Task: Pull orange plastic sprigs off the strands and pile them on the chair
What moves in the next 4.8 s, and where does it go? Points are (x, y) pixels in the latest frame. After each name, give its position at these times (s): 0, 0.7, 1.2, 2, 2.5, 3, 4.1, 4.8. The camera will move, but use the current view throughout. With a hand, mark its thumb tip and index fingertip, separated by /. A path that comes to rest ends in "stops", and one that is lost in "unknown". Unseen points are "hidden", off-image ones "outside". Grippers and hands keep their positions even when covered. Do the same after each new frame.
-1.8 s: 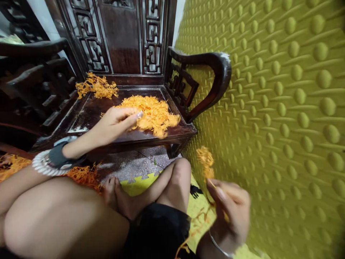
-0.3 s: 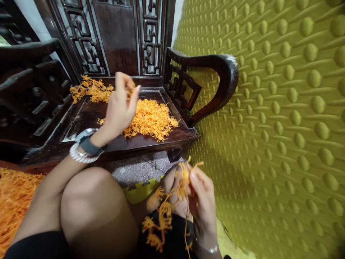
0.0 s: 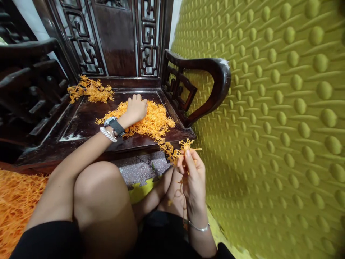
orange plastic strand: (181, 153) (162, 158) (160, 175) (163, 185) (166, 191) (166, 175) (135, 170) (146, 163)
left hand: (147, 104)/(146, 104) (166, 142)/(151, 157) (161, 157)/(143, 170) (135, 105)/(127, 97) (178, 176)/(181, 161) (169, 161)/(167, 163) (128, 150)/(120, 161) (144, 165)/(139, 167)
right hand: (186, 149)/(182, 155) (160, 151)/(160, 158) (156, 177)/(157, 185) (116, 176)/(112, 164) (209, 144)/(193, 137) (174, 161)/(168, 151) unknown

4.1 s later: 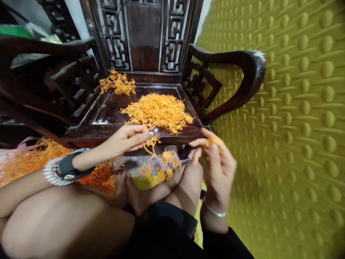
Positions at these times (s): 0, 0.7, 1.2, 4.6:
orange plastic strand: (156, 155) (164, 153) hidden (144, 136)
left hand: (152, 136)/(144, 145) (161, 154)/(157, 156) unknown

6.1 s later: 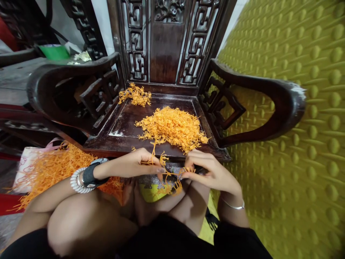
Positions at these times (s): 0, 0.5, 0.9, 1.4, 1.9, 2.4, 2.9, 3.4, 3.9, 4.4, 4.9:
orange plastic strand: (164, 171) (165, 175) (164, 174) (159, 166) (141, 137) (156, 143) (166, 151) (123, 113) (60, 161) hidden hidden
left hand: (165, 171)/(162, 180) (161, 174)/(160, 185) (162, 174)/(161, 182) (163, 163)/(160, 176) (160, 141)/(159, 154) (166, 142)/(166, 153) (167, 152)/(153, 164) (122, 107)/(117, 127) (72, 164)/(78, 163) (100, 176)/(105, 175) (131, 179)/(133, 175)
right hand: (182, 175)/(188, 174) (219, 140)/(211, 134) (160, 168)/(166, 166) (185, 150)/(182, 163) (223, 163)/(217, 150) (208, 151)/(183, 133) (238, 134)/(221, 155) (186, 109)/(190, 120) (176, 122)/(177, 118) (172, 112)/(173, 113) (158, 188)/(157, 183)

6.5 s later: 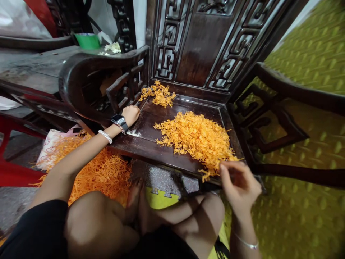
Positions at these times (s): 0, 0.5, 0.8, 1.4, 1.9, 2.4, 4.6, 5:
orange plastic strand: (160, 94) (160, 94) (160, 94) (160, 94) (159, 94) (164, 88) hidden hidden
orange plastic strand: (154, 93) (154, 93) (154, 93) (154, 93) (153, 93) (157, 88) hidden (121, 201)
left hand: (139, 112)/(139, 113) (140, 114)/(141, 113) (144, 119)/(143, 116) (142, 114)/(139, 114) (143, 98)/(141, 99) (145, 90)/(141, 96) unknown
right hand: (219, 168)/(220, 165) (219, 127)/(217, 126) (213, 129)/(212, 125) (197, 111)/(198, 112) (167, 93)/(161, 92) (169, 71)/(170, 76) unknown

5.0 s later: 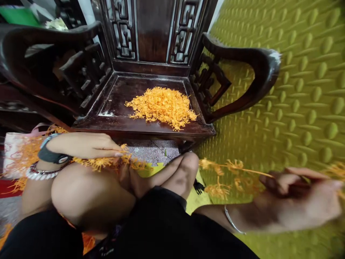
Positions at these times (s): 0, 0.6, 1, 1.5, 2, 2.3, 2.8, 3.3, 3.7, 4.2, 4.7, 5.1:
orange plastic strand: hidden (253, 162) (224, 152) (205, 143) (180, 147) (182, 155) (173, 152) (159, 146) (154, 151) (161, 161) (156, 154) (154, 145)
orange plastic strand: (105, 160) (147, 167) (149, 163) stops
left hand: (122, 154)/(122, 160) (148, 147)/(148, 152) (202, 154)/(199, 143) (193, 138)/(191, 136) (179, 136)/(175, 152) (180, 145)/(171, 164) (156, 134)/(140, 150) (149, 143)/(136, 157) (154, 137)/(138, 152) (160, 158)/(144, 181) (156, 137)/(141, 154) (148, 131)/(139, 150)

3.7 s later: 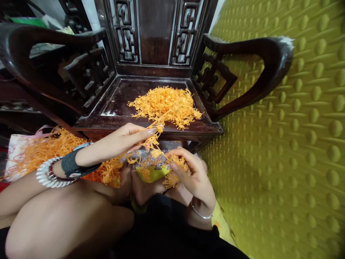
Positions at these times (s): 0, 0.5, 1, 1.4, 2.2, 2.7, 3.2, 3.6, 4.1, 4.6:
orange plastic strand: (157, 147) (166, 157) (160, 151) (157, 141) (125, 124) (147, 126) (168, 144) (176, 154) (158, 138) (148, 124)
left hand: (158, 130)/(140, 147) (164, 152)/(147, 179) (159, 131)/(144, 150) (151, 124)/(142, 145) (136, 114)/(131, 136) (152, 114)/(143, 138) (170, 138)/(179, 137) (187, 154)/(173, 163) (167, 126)/(163, 139) (161, 111)/(155, 116)

